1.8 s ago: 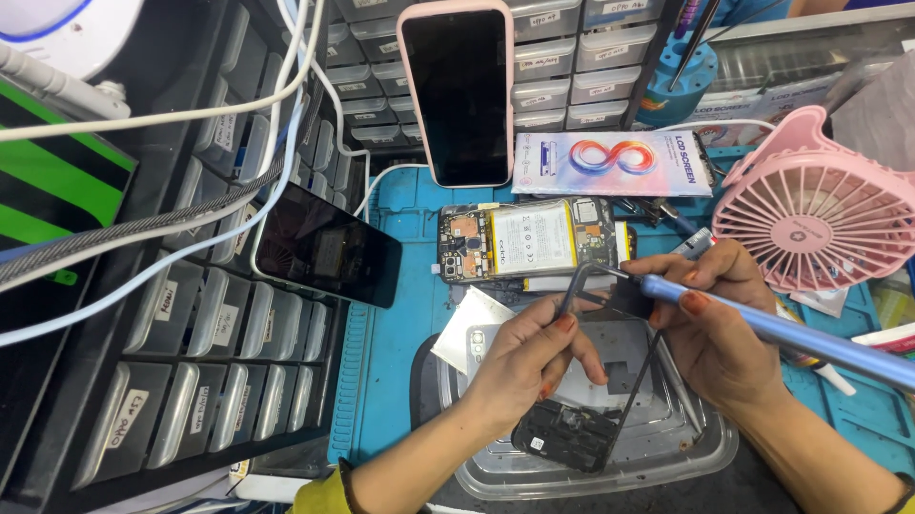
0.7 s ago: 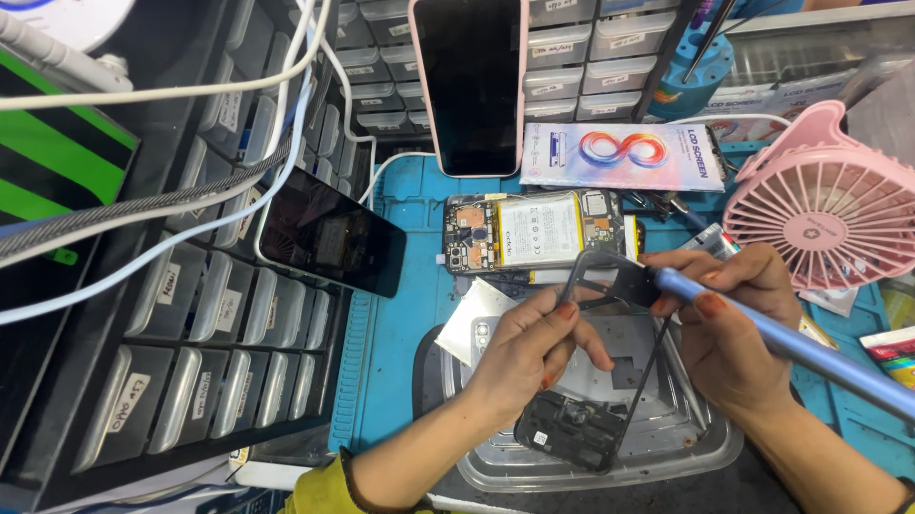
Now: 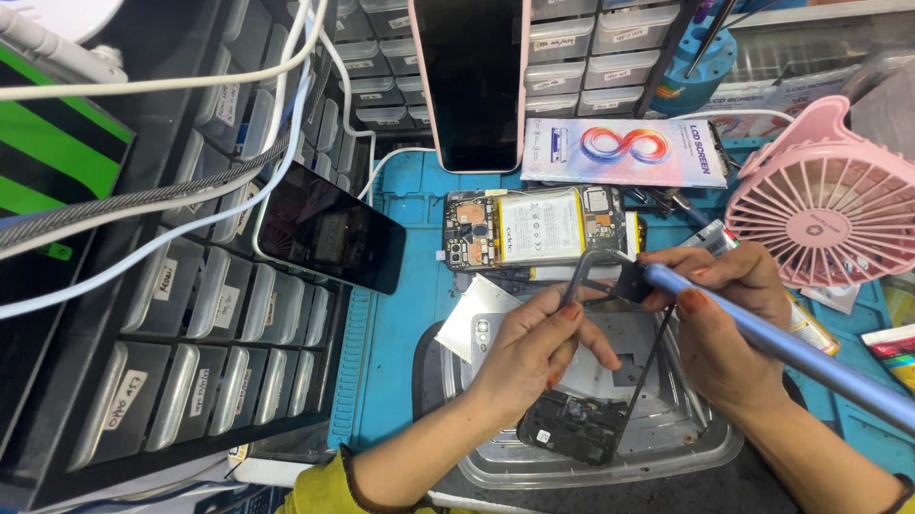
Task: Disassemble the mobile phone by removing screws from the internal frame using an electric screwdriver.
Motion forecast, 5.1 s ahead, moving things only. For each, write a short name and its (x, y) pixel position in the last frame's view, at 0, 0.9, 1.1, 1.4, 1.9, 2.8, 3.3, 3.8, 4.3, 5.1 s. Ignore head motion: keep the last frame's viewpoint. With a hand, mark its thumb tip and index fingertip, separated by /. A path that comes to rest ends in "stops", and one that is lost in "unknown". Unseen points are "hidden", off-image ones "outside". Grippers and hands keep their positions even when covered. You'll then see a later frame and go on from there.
blue electric screwdriver: (781, 344) (774, 346) (771, 354) (763, 356) stops
right hand: (687, 295)/(705, 283) (677, 294)/(698, 285) (679, 302)/(702, 289) (666, 303)/(692, 292) (664, 303)/(688, 295) (654, 306)/(674, 301) (654, 306)/(673, 301) (653, 306)/(671, 301) (663, 299)/(687, 293) (658, 302)/(676, 294)

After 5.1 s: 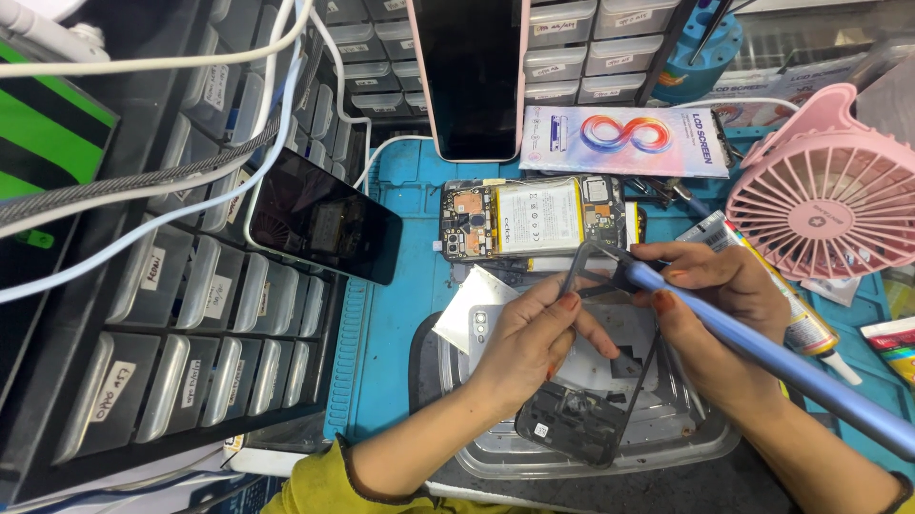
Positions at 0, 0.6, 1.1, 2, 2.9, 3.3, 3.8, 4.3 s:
blue electric screwdriver: (766, 354) (765, 354) (769, 356) (768, 317) (750, 357) (705, 383) stops
black phone inner frame: (595, 354) (592, 355) (592, 355) (590, 324) (605, 327) (600, 316) stops
left hand: (572, 295)/(606, 283) (570, 293)/(600, 288) (568, 289)/(596, 283) (549, 277)/(575, 274) (554, 271)/(575, 253) (539, 263)/(559, 247) (544, 265)/(569, 252) (545, 266)/(570, 254)
right hand: (662, 296)/(681, 289) (663, 295)/(686, 289) (670, 297)/(693, 289) (677, 266)/(707, 230) (690, 307)/(668, 250) (639, 331)/(661, 303) (632, 327)/(652, 303) (632, 326)/(648, 301)

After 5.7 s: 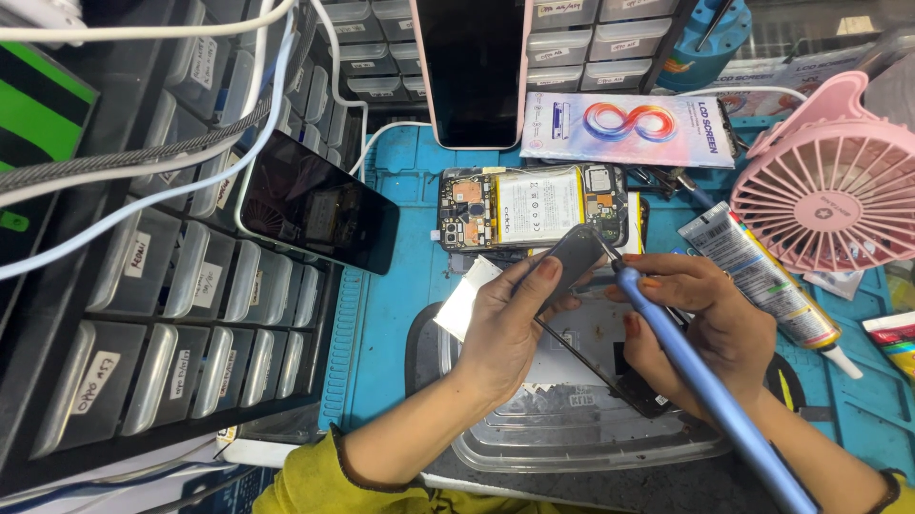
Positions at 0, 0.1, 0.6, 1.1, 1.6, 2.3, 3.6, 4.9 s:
black phone inner frame: (609, 320) (609, 320) (604, 327) (594, 247) (665, 224) stops
left hand: (556, 264)/(579, 249) (556, 265)/(580, 254) (562, 273)/(573, 263) (515, 261)/(525, 249) (577, 294)/(557, 260) (584, 300)/(565, 271) (586, 302)/(572, 271) (589, 304)/(573, 277)
right hand: (626, 317)/(647, 292) (623, 316)/(642, 291) (619, 326)/(634, 299) (620, 314)/(657, 301) (612, 323)/(653, 311) (612, 325)/(648, 315) (612, 328)/(646, 319) (616, 325)/(653, 321)

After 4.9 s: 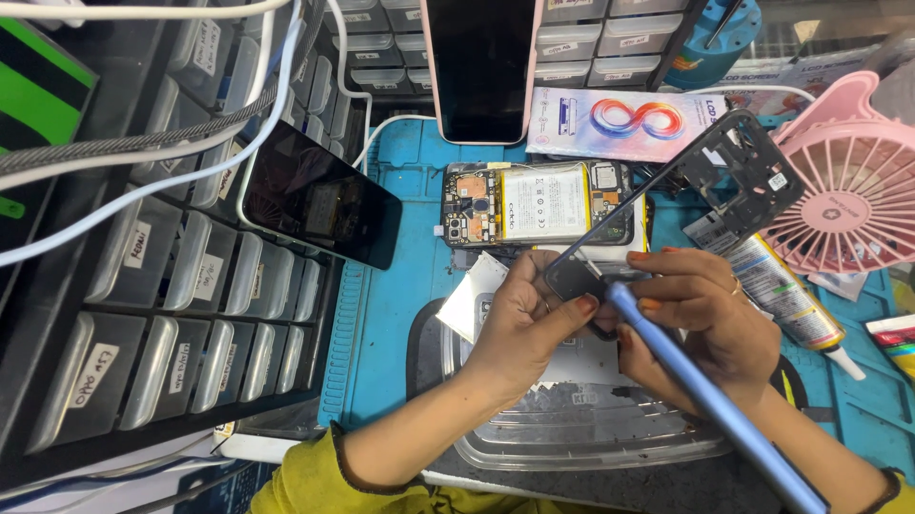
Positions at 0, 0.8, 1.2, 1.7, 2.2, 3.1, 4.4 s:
blue electric screwdriver: (696, 388) (715, 374) (728, 365) (738, 357) (748, 352) (723, 383) (710, 386)
black phone inner frame: (676, 221) (679, 226) (685, 230) (687, 234) (698, 246) (699, 235) (695, 238)
left hand: (592, 302)/(575, 275) (593, 304)/(576, 271) (593, 299)/(581, 257) (589, 302)/(588, 266) (593, 307)/(593, 273) (591, 303)/(589, 265) (591, 303)/(592, 264)
right hand: (619, 323)/(657, 320) (647, 300)/(683, 305) (654, 292)/(690, 297) (673, 273)/(708, 282) (673, 275)/(710, 282) (650, 310)/(678, 318) (629, 324)/(658, 332)

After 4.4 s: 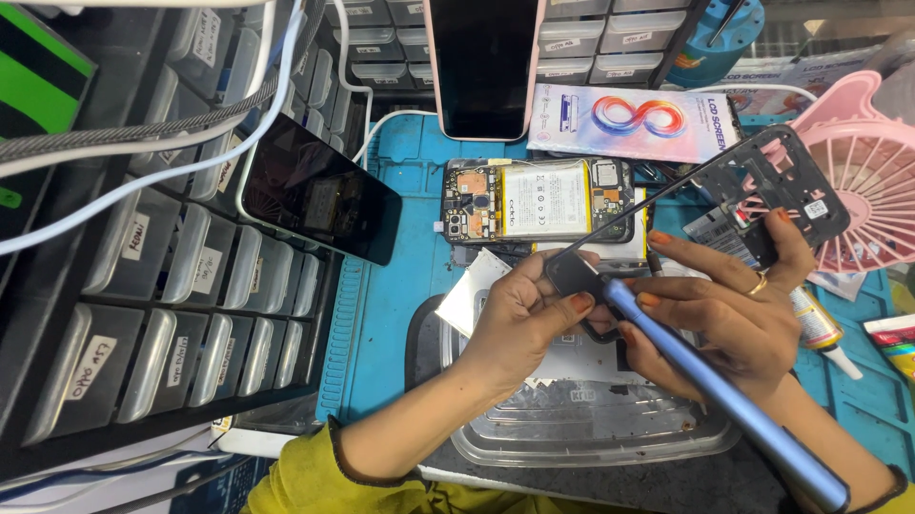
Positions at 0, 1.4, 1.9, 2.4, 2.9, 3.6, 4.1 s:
blue electric screwdriver: (709, 381) (852, 261) (866, 257) (853, 262) (845, 259) (824, 264) (821, 277)
black phone inner frame: (696, 234) (588, 267) (592, 270) (592, 268) (589, 267) (593, 270) (612, 277)
left hand: (591, 298)/(593, 260) (503, 217)/(520, 231) (504, 217)/(519, 233) (505, 217)/(521, 234) (505, 220)/(521, 235) (515, 227)/(530, 240) (533, 237)/(558, 239)
right hand: (629, 319)/(658, 327) (778, 242)/(785, 237) (796, 233)/(802, 236) (771, 239)/(785, 233) (762, 235)/(776, 233) (733, 237)/(752, 238) (743, 227)/(746, 224)

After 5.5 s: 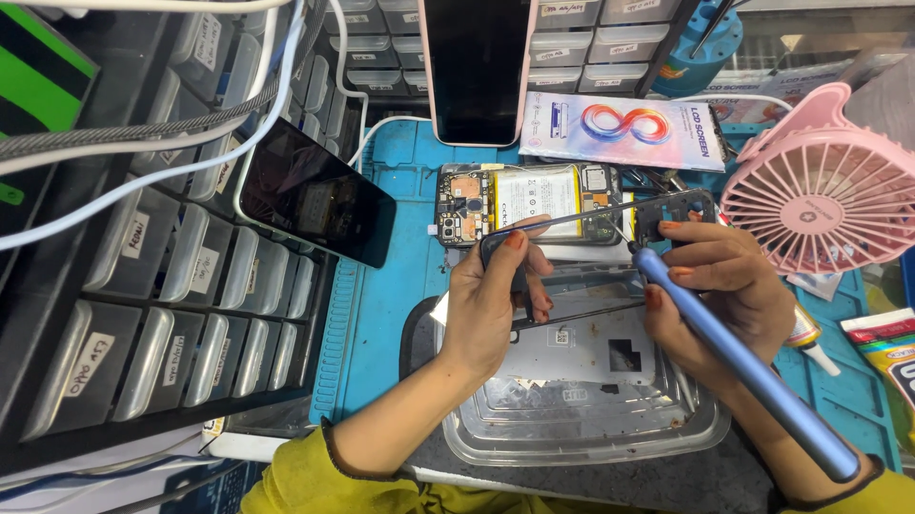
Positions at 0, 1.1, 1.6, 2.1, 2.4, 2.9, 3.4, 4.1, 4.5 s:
blue electric screwdriver: (729, 351) (720, 346) (715, 344) (703, 339) (729, 351) (739, 352) (813, 330) (845, 252) (802, 216)
black phone inner frame: (600, 261) (601, 262) (601, 263) (601, 265) (599, 263) (597, 264) (592, 243) (599, 311) (588, 323)
left hand: (518, 239)/(547, 241) (521, 240)/(546, 245) (524, 243)/(546, 237) (525, 242)/(547, 236) (522, 241)/(548, 231) (520, 242)/(545, 228) (504, 230)/(528, 237) (543, 254)/(548, 228) (539, 255)/(546, 238)
right hand: (648, 284)/(688, 281) (640, 285)/(679, 282) (635, 287)/(665, 286) (622, 291)/(646, 283) (649, 282)/(681, 285) (681, 270)/(714, 280) (766, 247)/(805, 234) (824, 211)/(813, 217) (841, 198)/(808, 130)

